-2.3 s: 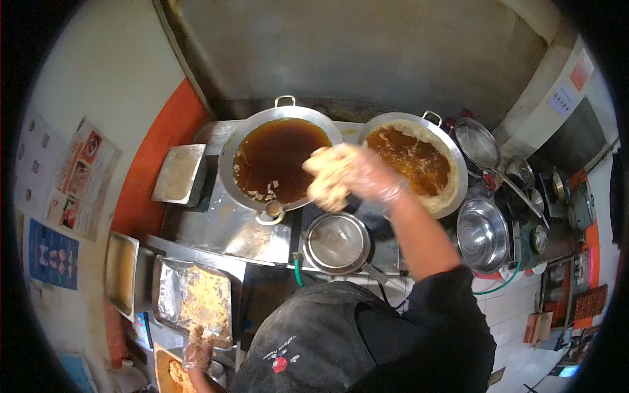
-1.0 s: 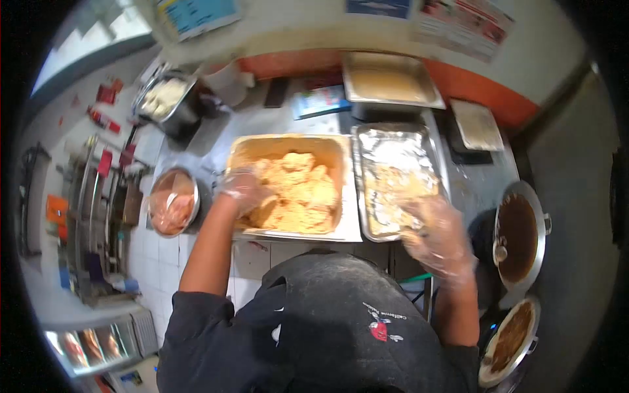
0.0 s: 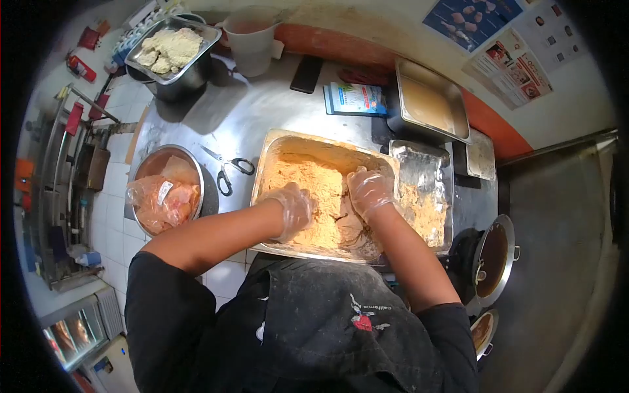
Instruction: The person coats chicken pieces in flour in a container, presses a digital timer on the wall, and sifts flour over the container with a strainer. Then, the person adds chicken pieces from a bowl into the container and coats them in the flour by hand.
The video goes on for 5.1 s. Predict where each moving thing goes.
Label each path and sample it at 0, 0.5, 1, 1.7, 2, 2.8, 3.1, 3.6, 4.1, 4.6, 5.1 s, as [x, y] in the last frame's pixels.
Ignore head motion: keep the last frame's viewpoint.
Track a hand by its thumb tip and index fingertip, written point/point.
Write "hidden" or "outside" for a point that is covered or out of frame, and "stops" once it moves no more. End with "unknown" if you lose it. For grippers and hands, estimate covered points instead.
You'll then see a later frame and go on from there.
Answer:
flour-coated chicken piece: hidden hidden [341, 192] [340, 211] [417, 244] [489, 324] hidden hidden hidden hidden hidden
flour-coated chicken piece: hidden hidden hidden hidden hidden hidden hidden hidden [332, 199] [332, 187] [354, 191]
left hand: [289, 226]/[294, 220] [284, 221]/[292, 215] [332, 195]/[337, 168] [306, 197]/[302, 183] [369, 204]/[358, 195] [400, 200]/[380, 180] [371, 199]/[350, 185] [317, 239]/[297, 203] [296, 217]/[298, 210] [303, 190]/[300, 184] [341, 196]/[340, 187]
right hand: [357, 183]/[356, 181] [359, 190]/[361, 186] [357, 208]/[357, 191] [345, 210]/[352, 202] [419, 252]/[424, 234] [490, 328]/[492, 329] [515, 347]/[519, 347] [459, 263]/[468, 246] [357, 212]/[355, 206] [363, 221]/[359, 211] [366, 205]/[372, 180]

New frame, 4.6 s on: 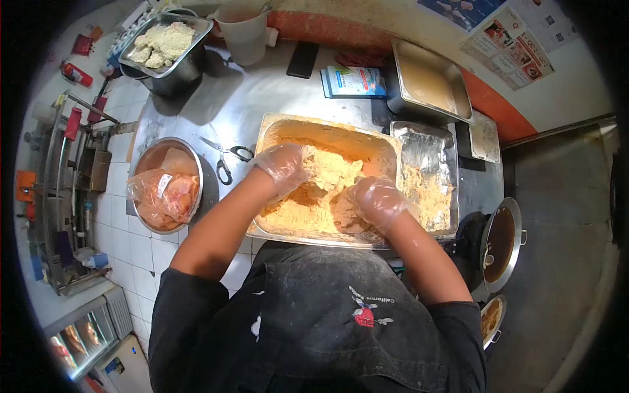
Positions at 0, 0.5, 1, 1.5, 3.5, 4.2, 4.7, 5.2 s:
flour-coated chicken piece: [332, 170] [354, 171] [359, 169] [372, 181] hidden hidden hidden hidden
left hand: [303, 173]/[299, 168] [341, 177]/[340, 168] [304, 174]/[300, 156] [294, 199]/[297, 185] [327, 182]/[316, 164] [292, 205]/[283, 195] [293, 185]/[291, 160] [309, 199]/[300, 177]
right hand: [366, 204]/[361, 194] [367, 185]/[373, 160] [358, 185]/[364, 171] [366, 198]/[375, 187] [524, 324]/[532, 318] [325, 173]/[313, 159] [343, 172]/[334, 162] [348, 173]/[342, 159]

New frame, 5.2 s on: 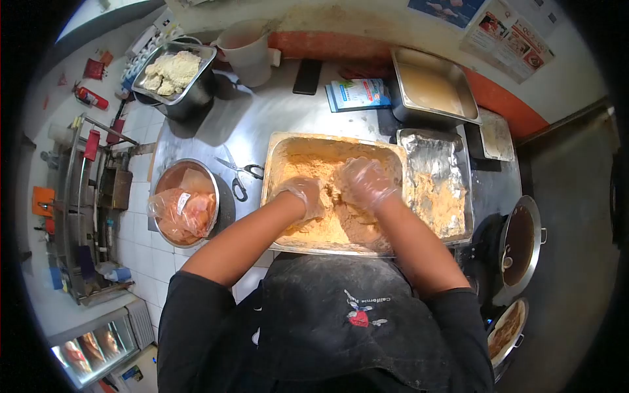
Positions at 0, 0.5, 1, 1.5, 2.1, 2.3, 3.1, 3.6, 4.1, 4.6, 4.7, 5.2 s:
flour-coated chicken piece: [339, 181] [343, 193] [378, 183] [529, 324] hidden hidden hidden hidden hidden hidden hidden hidden
left hand: [319, 212]/[311, 191] [338, 213]/[329, 194] [304, 204]/[306, 186] [369, 198]/[359, 170] [452, 222]/[444, 191] [438, 209]/[428, 180] outside outside outside outside unknown
right hand: [355, 185]/[349, 171] [355, 198]/[353, 183] [383, 197]/[384, 181] [531, 327]/[533, 323] [521, 349]/[524, 348] [542, 337]/[549, 335] [372, 218]/[372, 209] [372, 201]/[378, 195] [384, 194]/[390, 192] [383, 194]/[387, 193] [386, 194]/[391, 194] [396, 194]/[399, 183]

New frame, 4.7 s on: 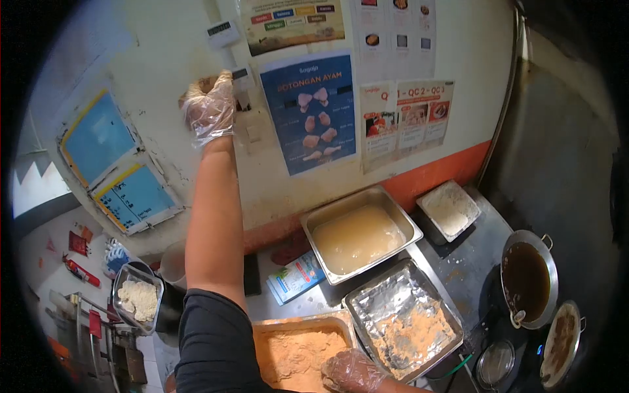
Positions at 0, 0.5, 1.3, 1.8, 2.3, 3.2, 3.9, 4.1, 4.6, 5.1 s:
flour-coated chicken piece: hidden hidden hidden hidden hidden [315, 382] [398, 353] stops
left hand: [227, 72]/[212, 76] [216, 42]/[207, 46] [203, 41]/[194, 51] [283, 376]/[268, 353] outside/[277, 392] outside [360, 378]/[344, 357] [309, 386]/[289, 366] outside/[297, 377] outside/[295, 385]
right hand: [334, 382]/[340, 378] [339, 383]/[338, 374] [330, 381]/[336, 372] [338, 371]/[339, 369] [338, 391]/[337, 387] [319, 392]/[320, 383] [422, 338]/[419, 325] [362, 374]/[354, 367] [316, 388]/[310, 377] [332, 371]/[331, 368]

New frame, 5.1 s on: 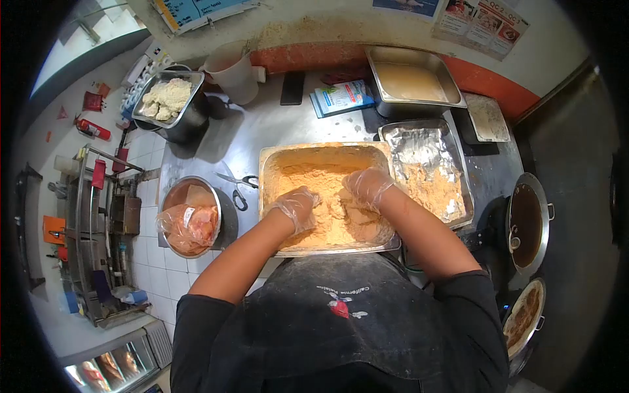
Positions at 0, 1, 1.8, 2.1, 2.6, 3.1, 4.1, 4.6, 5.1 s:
flour-coated chicken piece: [354, 195] [444, 192] stops
left hand: [310, 214]/[312, 200] [400, 196]/[406, 174] [373, 189]/[366, 169] [369, 232]/[366, 197] [371, 229]/[361, 205] [352, 218]/[350, 196] [340, 229]/[316, 210] [227, 293]/[215, 271] [279, 385]/[277, 388]
right hand: [356, 191]/[354, 189] [451, 206]/[458, 196] [458, 203]/[460, 195] [436, 200]/[438, 184] [432, 208]/[432, 190] [423, 210]/[421, 190] [435, 200]/[437, 184] [314, 261]/[306, 247] [264, 276]/[267, 269]

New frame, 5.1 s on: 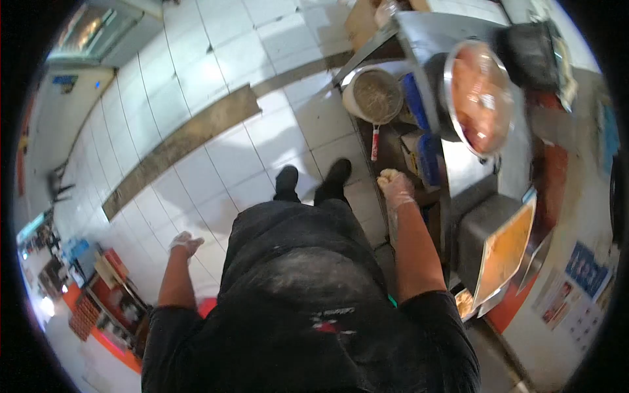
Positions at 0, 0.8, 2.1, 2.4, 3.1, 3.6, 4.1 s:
round mesh strainer with red handle: [376, 96] [376, 96] [389, 97] [381, 93] [350, 105] [273, 14] [545, 150]
left hand: [203, 240]/[191, 234] [240, 262]/[237, 263] [218, 214]/[209, 205] [221, 242]/[210, 236] [260, 219]/[253, 198] [358, 192]/[359, 175] [508, 263]/[505, 264]
right hand: [380, 177]/[385, 174] [412, 120]/[412, 124] [390, 149]/[388, 155] [395, 128]/[398, 134] [377, 185]/[373, 162] [503, 283]/[515, 269] [496, 253]/[493, 253]

